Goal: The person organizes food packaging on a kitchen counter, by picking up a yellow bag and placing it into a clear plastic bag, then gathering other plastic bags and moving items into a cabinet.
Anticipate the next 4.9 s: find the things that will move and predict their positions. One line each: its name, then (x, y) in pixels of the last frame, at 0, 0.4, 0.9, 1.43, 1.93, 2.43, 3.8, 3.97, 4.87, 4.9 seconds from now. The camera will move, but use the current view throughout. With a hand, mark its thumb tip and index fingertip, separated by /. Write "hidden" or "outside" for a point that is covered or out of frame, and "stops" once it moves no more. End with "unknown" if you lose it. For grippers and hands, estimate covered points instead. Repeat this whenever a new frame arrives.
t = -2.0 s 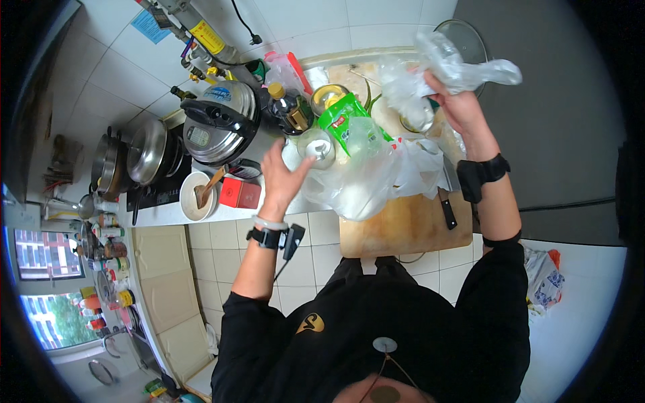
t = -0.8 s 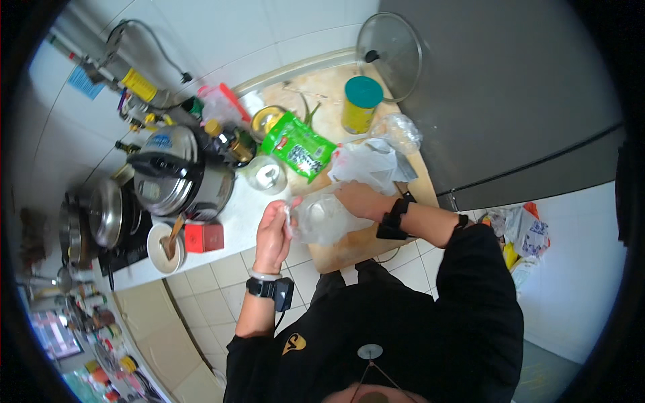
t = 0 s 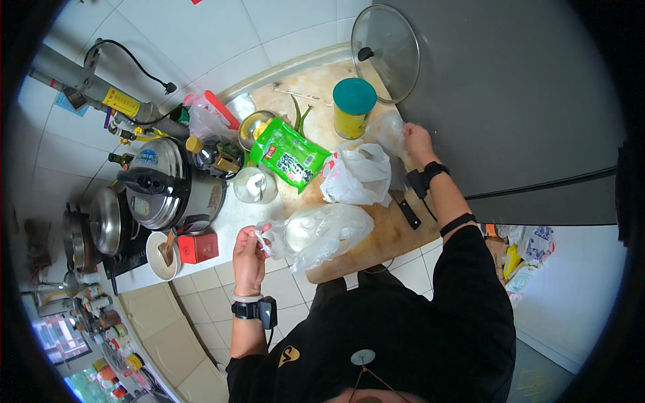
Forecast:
empty clear plastic bag: (388, 132) (407, 111) (390, 139) stops
translucent bag with white lump: (321, 232) (316, 234) (316, 235) (314, 234) (266, 233) (319, 221) (315, 230) (311, 231) (333, 216) (331, 216)
white bag with red print: (357, 173) (357, 173) (348, 176) (361, 171) (305, 229) (311, 239) (311, 231) (308, 234) hidden hidden
left hand: (251, 231)/(256, 229) (250, 230)/(256, 228) (264, 248)/(262, 236) (272, 249)/(262, 228) (268, 241)/(260, 216) (281, 245)/(275, 217) (271, 242)/(263, 217) (258, 249)/(248, 233) (338, 211)/(341, 197) (336, 215)/(337, 196)
right hand: (404, 132)/(404, 125) (410, 119)/(404, 115) (356, 181)/(351, 160) (371, 166)/(369, 157) (320, 203)/(300, 195) (311, 237)/(307, 232) (384, 204)/(382, 203) (380, 192)/(380, 191) (367, 203)/(363, 193) (364, 204)/(362, 195)

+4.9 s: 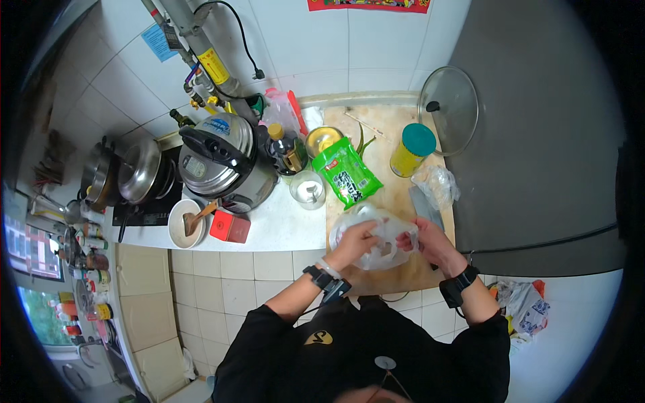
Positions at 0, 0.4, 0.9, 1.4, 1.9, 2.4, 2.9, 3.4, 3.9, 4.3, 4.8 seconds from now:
translucent bag with white lump: (371, 236) (358, 238) (365, 233) (363, 233) (363, 233) (360, 230) (355, 235) (307, 283) (284, 273) (329, 343) outside
left hand: (374, 237)/(379, 221) (378, 244)/(384, 227) (338, 247)/(341, 248) (354, 232)/(360, 212) (352, 232)/(354, 231) (336, 246)/(339, 239) (325, 240)/(328, 221) (298, 271)/(299, 268) (285, 271)/(286, 271) (329, 343)/(332, 345) outside
right hand: (404, 232)/(404, 223) (375, 238)/(379, 226) (390, 210)/(390, 208) (380, 215)/(368, 211) (371, 219)/(373, 217) (372, 216)/(374, 210) (363, 232)/(360, 229) (307, 270)/(297, 263) (294, 297)/(288, 269) (326, 347)/(334, 343) outside

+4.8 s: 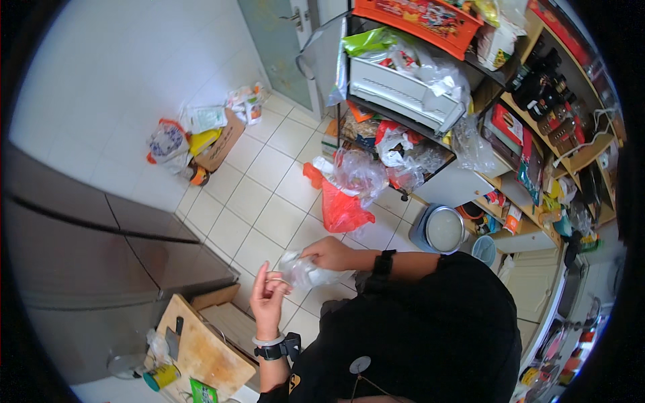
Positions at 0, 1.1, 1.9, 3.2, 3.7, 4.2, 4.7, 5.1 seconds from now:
translucent bag with white lump: (307, 270) (433, 76) hidden hidden hidden hidden hidden hidden
green sugar packet: (204, 392) (204, 392) (204, 392) (206, 392) (194, 383) (196, 374) (191, 379) (214, 385)
left hand: (280, 285)/(269, 266) (271, 229)/(262, 220) (236, 318)/(223, 311) (250, 394)/(248, 395) (225, 377)/(221, 389) (222, 369)/(214, 380) (206, 368)/(203, 384) (222, 382)/(218, 387)
right hand: (313, 262)/(302, 259) (452, 70)/(452, 69) (258, 169)/(248, 156) (197, 389)/(199, 388) (186, 375)/(187, 377) (184, 373)/(184, 376) (185, 375)/(185, 378) (193, 385)/(194, 390)

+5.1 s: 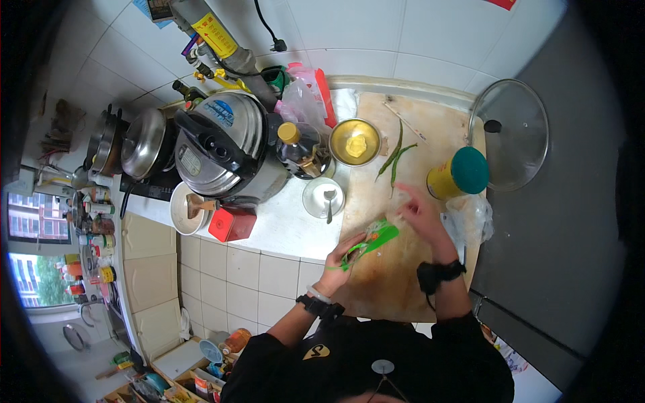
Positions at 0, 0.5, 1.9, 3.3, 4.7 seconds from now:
green sugar packet: (369, 242) (342, 257) (348, 256) (351, 258) (386, 239)
clear bag of white powder: (344, 104) (346, 103) (331, 97) (360, 75) (415, 277)
red and pink packet: (319, 96) (319, 96) (287, 110) (309, 112) (309, 112)
left hand: (360, 252)/(364, 236) (334, 265)/(339, 252) (339, 263)/(344, 251) (337, 266)/(343, 255) (392, 289)/(405, 274)
right hand: (401, 206)/(398, 191) (361, 101)/(360, 92) (312, 131)/(300, 130) (391, 25)/(382, 27) (432, 301)/(428, 308)

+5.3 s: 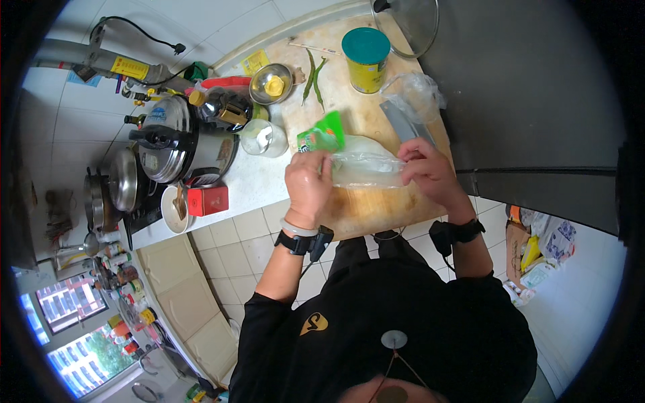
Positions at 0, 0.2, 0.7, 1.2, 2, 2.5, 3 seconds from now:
green sugar packet: (322, 136) (313, 134) (334, 144) stops
clear bag of white powder: (365, 164) (364, 169) (368, 179) (373, 184) (370, 189) (392, 172) (368, 197)
left hand: (331, 161)/(330, 157) (323, 161)/(322, 157) (332, 192)/(331, 188) (342, 190)/(339, 186) (388, 209)/(390, 203) (352, 179)/(357, 160) (375, 212)/(366, 170)
right hand: (410, 173)/(408, 180) (418, 170)/(418, 177) (414, 175)/(408, 171) (406, 185)/(397, 177) (378, 202)/(373, 181) (391, 175)/(385, 167) (362, 207)/(352, 190)

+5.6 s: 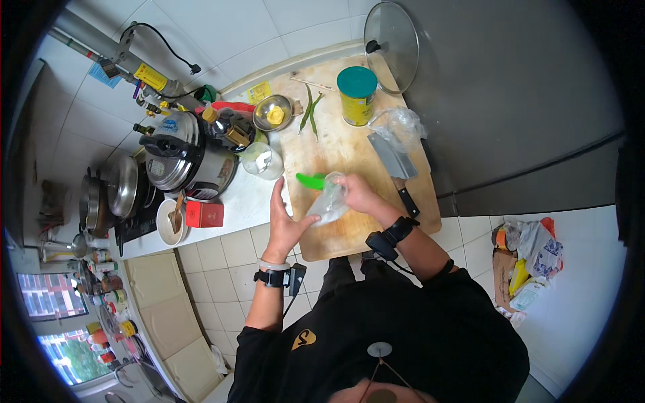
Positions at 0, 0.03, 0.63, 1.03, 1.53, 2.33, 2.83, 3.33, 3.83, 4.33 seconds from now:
empty clear plastic bag: (399, 127) (399, 127) (394, 123) (329, 158) (320, 145) (298, 174) (295, 187) (300, 175) (315, 168) (296, 179)
green sugar packet: (312, 181) (309, 185) (338, 198) (337, 206) (337, 206) (351, 153) (315, 166) (320, 151) (328, 168) (309, 178)
clear bag of white powder: (330, 199) (329, 203) (339, 223) (339, 223) (339, 223) (339, 223) (339, 223) (339, 223) (335, 215) (330, 148)
left hand: (319, 213)/(291, 177) (319, 213)/(291, 177) (321, 228)/(318, 195) (319, 182)/(298, 157) (279, 181)/(275, 173) (273, 192)/(281, 188) (263, 191)/(277, 188) (273, 179)/(288, 177) (276, 166)/(294, 159) (279, 181)/(296, 173)
right hand: (329, 195)/(325, 190) (328, 199)/(323, 193) (412, 137)/(413, 132) (376, 161)/(373, 159) (373, 141)/(375, 124) (371, 170)/(367, 160) (337, 174)/(330, 168) (349, 162)/(349, 150) (352, 226)/(347, 212) (369, 149)/(358, 144)

